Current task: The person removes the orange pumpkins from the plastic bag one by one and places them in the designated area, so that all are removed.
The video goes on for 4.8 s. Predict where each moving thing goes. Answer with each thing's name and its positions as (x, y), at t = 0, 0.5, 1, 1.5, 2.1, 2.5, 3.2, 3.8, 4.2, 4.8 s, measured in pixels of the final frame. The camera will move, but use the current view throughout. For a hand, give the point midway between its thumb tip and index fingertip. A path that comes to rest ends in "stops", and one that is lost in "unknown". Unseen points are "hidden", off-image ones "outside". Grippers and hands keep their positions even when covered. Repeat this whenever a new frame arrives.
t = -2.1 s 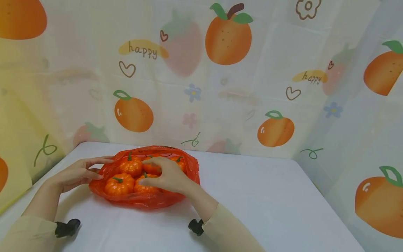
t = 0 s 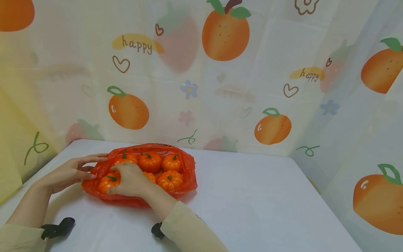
small orange pumpkin: (110, 184) (109, 185) (109, 185) (109, 186) (107, 178) (113, 167) (156, 147) (192, 142) (208, 144) (222, 150)
right hand: (106, 180) (107, 183) (107, 185) (107, 185) (106, 178) (111, 166) (151, 148) (187, 141) (202, 143) (216, 148)

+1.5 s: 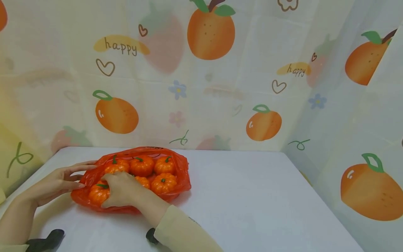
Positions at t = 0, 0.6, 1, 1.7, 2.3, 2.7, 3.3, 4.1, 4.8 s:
small orange pumpkin: (100, 193) (96, 186) (102, 174) (146, 151) (183, 143) (200, 144) (214, 149) (220, 156) (221, 159)
right hand: (98, 192) (96, 185) (101, 173) (142, 152) (178, 143) (194, 144) (208, 147) (215, 155) (215, 157)

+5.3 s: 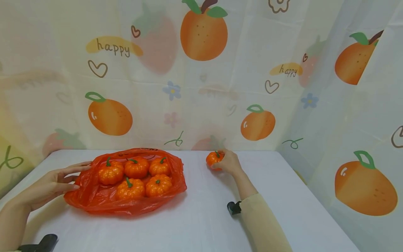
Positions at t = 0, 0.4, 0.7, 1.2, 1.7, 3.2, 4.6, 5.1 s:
right hand: (211, 158) (210, 159) (210, 159) (209, 151) (204, 144) (150, 156) (122, 181) (121, 185)

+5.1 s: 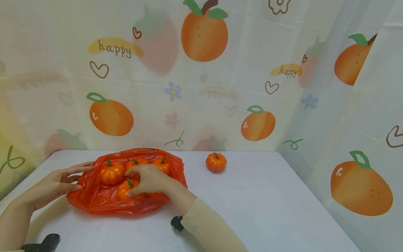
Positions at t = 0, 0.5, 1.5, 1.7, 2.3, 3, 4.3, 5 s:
small orange pumpkin: (131, 190) (131, 190) (130, 190) (130, 190) (129, 185) (134, 175) (158, 160) (173, 154)
right hand: (123, 185) (124, 188) (124, 189) (124, 189) (123, 185) (127, 174) (152, 160) (167, 153)

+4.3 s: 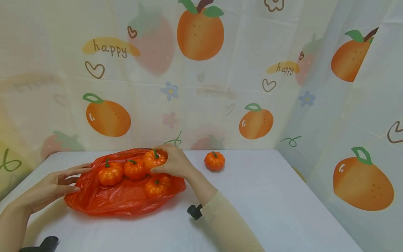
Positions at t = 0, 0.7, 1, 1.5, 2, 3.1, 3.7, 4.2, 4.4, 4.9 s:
small orange pumpkin: (156, 160) (171, 153) (178, 151) (192, 147) (212, 142) (236, 151) (237, 156) (237, 159) stops
right hand: (149, 160) (164, 153) (171, 150) (186, 145) (206, 140) (231, 147) (232, 152) (233, 154) (232, 155) (233, 147)

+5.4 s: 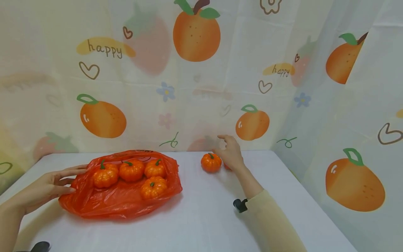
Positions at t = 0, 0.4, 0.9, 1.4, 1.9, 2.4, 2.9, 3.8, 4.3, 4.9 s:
small orange pumpkin: (154, 188) (154, 188) (154, 188) (154, 188) (154, 188) (153, 189) (152, 189) (152, 188) (155, 183) (158, 178)
right hand: (211, 143) (190, 146) (164, 162) (150, 175) (149, 181) (148, 185) (149, 187) (149, 186) (151, 181) (154, 176)

